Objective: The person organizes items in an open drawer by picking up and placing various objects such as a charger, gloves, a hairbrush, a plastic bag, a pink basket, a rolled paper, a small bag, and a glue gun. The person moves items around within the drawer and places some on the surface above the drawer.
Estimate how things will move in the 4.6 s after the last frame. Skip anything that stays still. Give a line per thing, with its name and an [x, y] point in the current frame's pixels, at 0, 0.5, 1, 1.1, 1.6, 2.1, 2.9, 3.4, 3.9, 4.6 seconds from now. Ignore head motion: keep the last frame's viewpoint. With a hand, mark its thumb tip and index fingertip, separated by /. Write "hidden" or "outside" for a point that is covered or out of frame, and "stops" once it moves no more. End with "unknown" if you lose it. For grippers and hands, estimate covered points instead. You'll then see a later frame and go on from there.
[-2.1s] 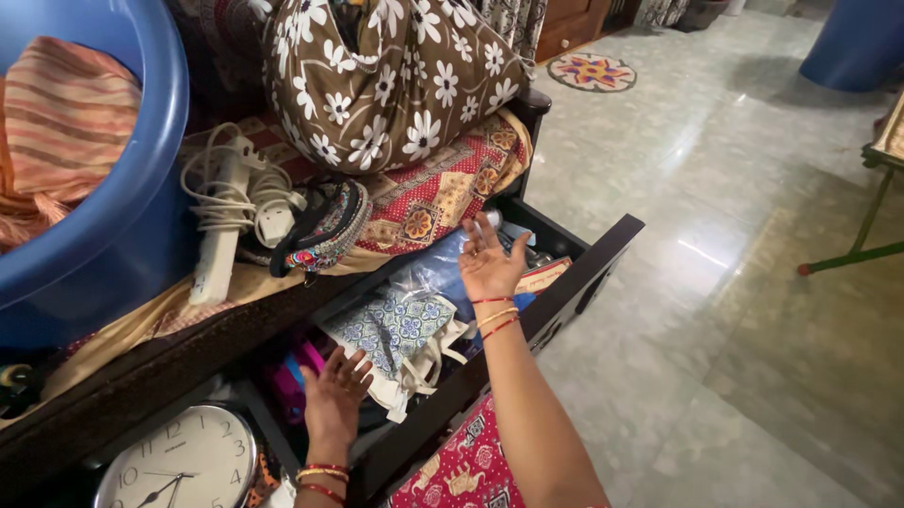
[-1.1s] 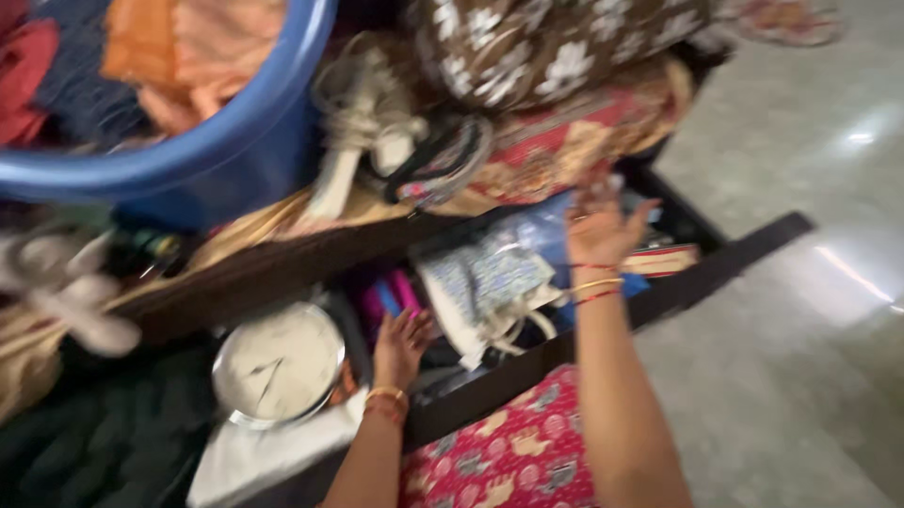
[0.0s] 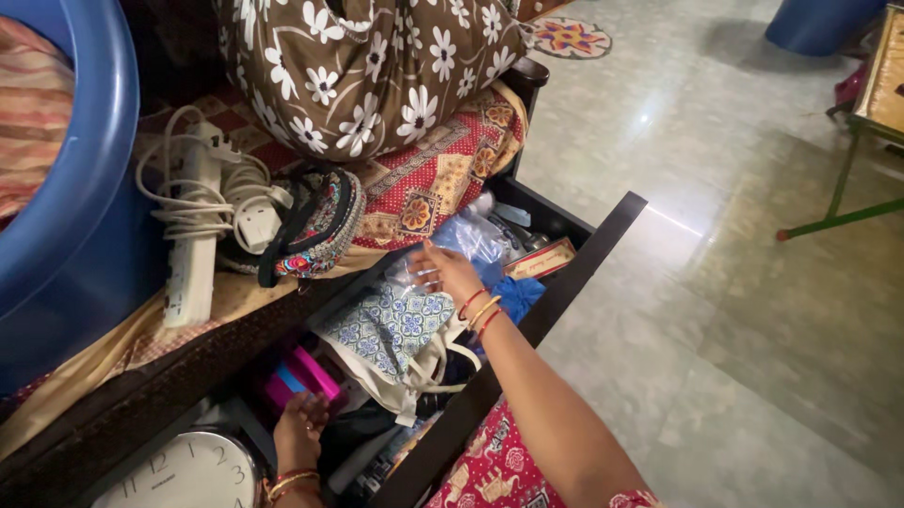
black folding umbrella with black handle: [364, 416] [364, 416] [364, 416] [364, 416] [364, 416] [342, 432] [291, 467] [145, 497] [322, 252] [278, 241]
left hand: [300, 393]/[307, 388] [303, 395]/[312, 393] [304, 399]/[312, 402] [304, 403]/[312, 405] [326, 418]/[329, 417] [361, 433]/[365, 411] [271, 477]/[270, 453] outside/[86, 475] [178, 451]/[153, 424] [256, 451]/[260, 428]
right hand: [429, 243]/[414, 259] [442, 251]/[434, 266] [458, 260]/[455, 247] [463, 255]/[457, 245] [470, 229]/[445, 254] [448, 240]/[427, 260] [367, 346]/[368, 329] [319, 491]/[321, 427] [332, 363]/[341, 365] [306, 335]/[313, 304]

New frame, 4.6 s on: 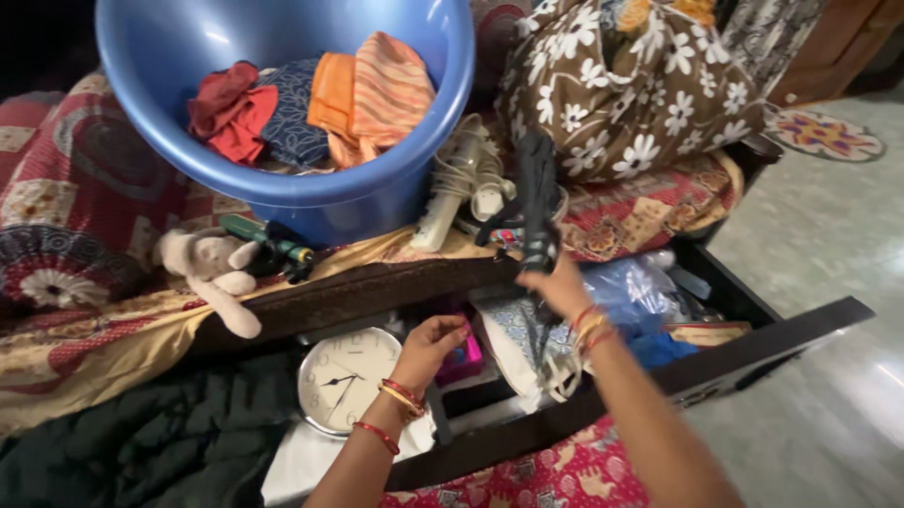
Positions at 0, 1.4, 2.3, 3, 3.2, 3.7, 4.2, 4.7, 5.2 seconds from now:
black folding umbrella with black handle: [537, 205] [516, 190] stops
pink balloon pump with blue handle: [460, 356] [460, 356] [445, 341] [485, 356] [489, 337] [396, 96] [356, 101] [347, 109] [347, 109]
left hand: [459, 331]/[461, 322] [426, 326]/[432, 317] [388, 346]/[392, 345] [378, 325]/[381, 317] [378, 324]/[381, 315] [359, 312]/[361, 304] [354, 309]/[357, 302] [382, 317]/[384, 312] [399, 340]/[401, 336]
right hand: [517, 275]/[527, 259] [701, 53]/[661, 51] [428, 348]/[442, 341] [476, 325]/[486, 319] [486, 297]/[493, 290] [416, 42]/[426, 61] [375, 81]/[385, 82] outside [486, 338]/[489, 339]

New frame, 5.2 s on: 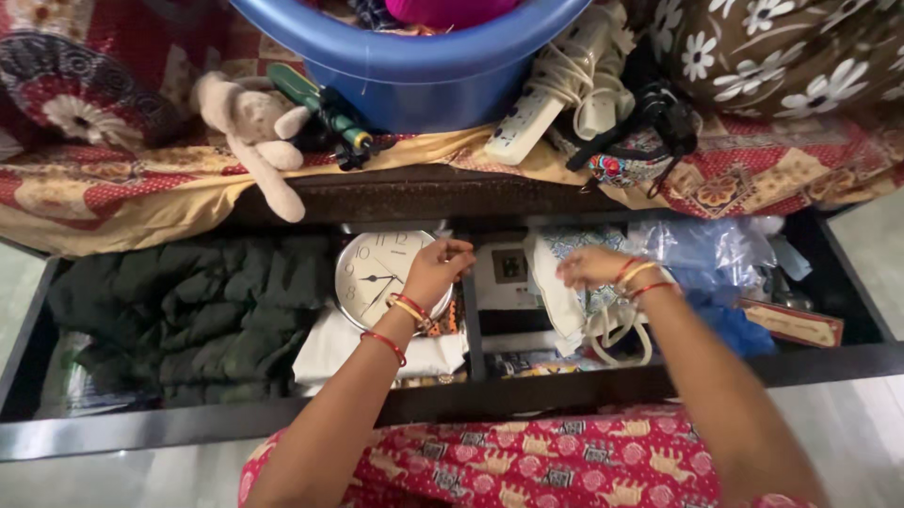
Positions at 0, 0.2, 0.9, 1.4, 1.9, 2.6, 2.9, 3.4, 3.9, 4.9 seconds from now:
white paper roll: [517, 341] [517, 341] [507, 327] [500, 318] [562, 252] [488, 194] [474, 184] [465, 210] [469, 219] [764, 6]
black folding umbrella with wooden handle: hidden hidden hidden [496, 304] [608, 216] [531, 201] [514, 189] [739, 128] [648, 59] [667, 80]
left hand: [467, 256]/[468, 250] [448, 257]/[452, 251] [436, 273]/[434, 267] [438, 265]/[436, 258] [530, 314]/[517, 250] [515, 276]/[501, 273] [509, 260]/[495, 249] [487, 258]/[476, 253] [484, 258]/[472, 244] [517, 253]/[528, 247]
right hand: [561, 272]/[562, 272] [545, 292]/[549, 297] [489, 351]/[479, 314] [505, 333]/[500, 298] [545, 243]/[614, 194] [509, 330]/[531, 270] [509, 311]/[527, 279] [654, 238]/[682, 214] [632, 106]/[668, 75] [698, 137]/[748, 103]

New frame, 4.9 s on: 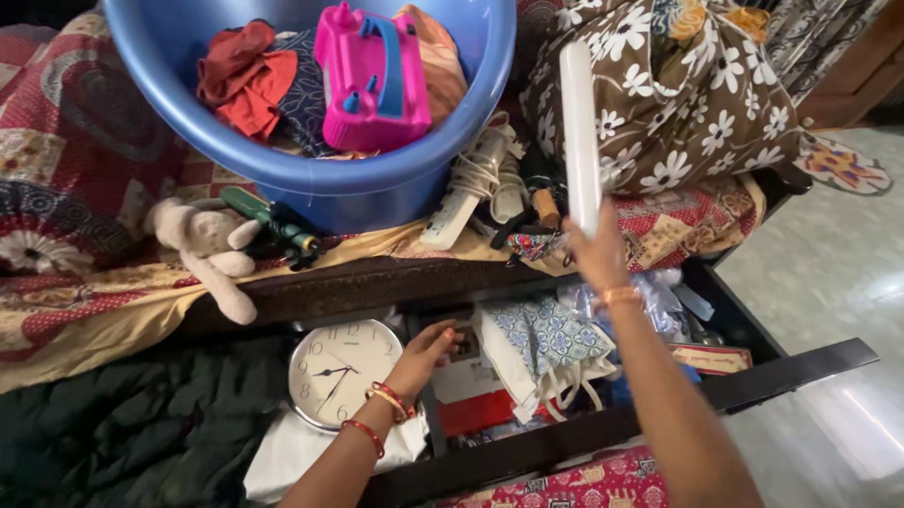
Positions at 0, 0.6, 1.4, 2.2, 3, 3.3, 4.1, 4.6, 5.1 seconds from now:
white paper roll: [581, 138] [555, 158] [570, 163] stops
cream and blue patterned tote bags: [541, 346] [541, 346] [541, 346] [541, 346] [540, 332] [539, 331] [532, 316] [657, 314] [849, 430]
left hand: [448, 332]/[458, 326] [427, 326]/[434, 321] [464, 335]/[471, 335] [511, 382]/[512, 374] [531, 369]/[524, 381] [502, 348]/[495, 355] [516, 330]/[513, 343] [595, 296]/[608, 310] [546, 346]/[552, 353]
right hand: [565, 224]/[592, 197] [578, 165]/[588, 156] [694, 292]/[642, 278] [654, 292]/[641, 294] [601, 296]/[597, 294] [600, 300]/[597, 297] [553, 335]/[547, 323] [751, 286]/[748, 267] outside

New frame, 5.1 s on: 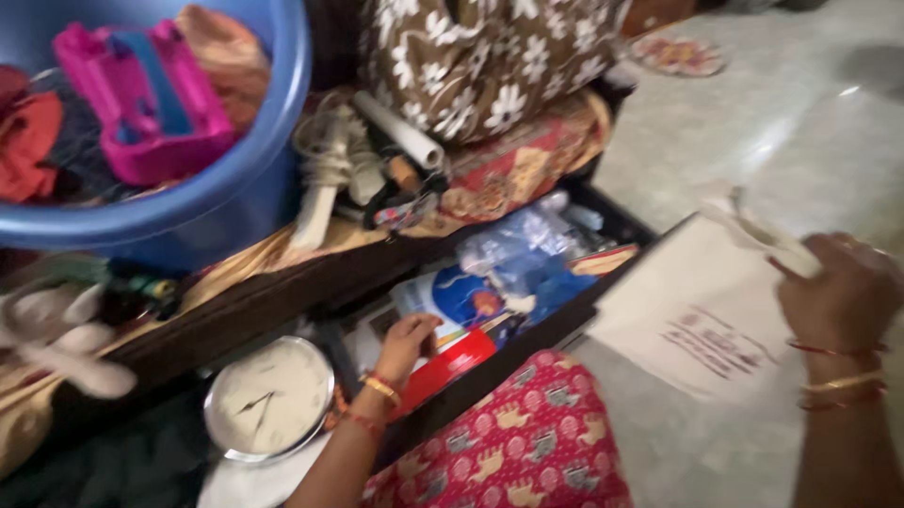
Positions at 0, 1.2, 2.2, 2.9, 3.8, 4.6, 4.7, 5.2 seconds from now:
cream and blue patterned tote bags: [706, 310] [659, 393] stops
clear plastic bag with blue contents: [520, 251] [520, 251] [507, 255] [510, 263] [441, 307] [426, 346] [426, 350] [417, 348]
left hand: [429, 321]/[438, 325] [417, 314]/[425, 316] [416, 305]/[424, 306] [413, 307]/[422, 308] [398, 311]/[404, 326] [424, 383]/[419, 386] [426, 389]/[418, 392] [445, 366]/[420, 384]
right hand: [796, 265]/[798, 261] [619, 319]/[639, 305] [488, 265]/[531, 236] [517, 261]/[528, 237] [427, 341]/[421, 334] [430, 311]/[444, 306] [424, 331]/[448, 307] [416, 348]/[447, 334]

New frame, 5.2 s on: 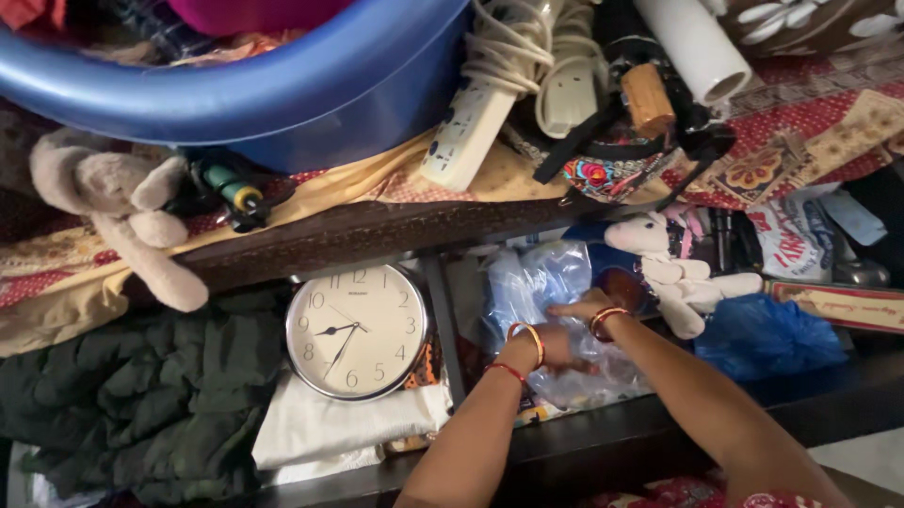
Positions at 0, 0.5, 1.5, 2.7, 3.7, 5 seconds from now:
clear plastic bag with blue contents: [554, 313] [536, 324] [350, 334] [361, 326] stops
left hand: [597, 375]/[551, 372] [540, 289]/[531, 309] [317, 350]/[238, 297] [528, 378]/[524, 292] [551, 235]/[565, 239] [557, 247]/[570, 250]
right hand: [550, 310]/[590, 302] [557, 293]/[562, 292] [371, 293]/[392, 285] outside [740, 260]/[788, 231] [744, 316]/[760, 312]

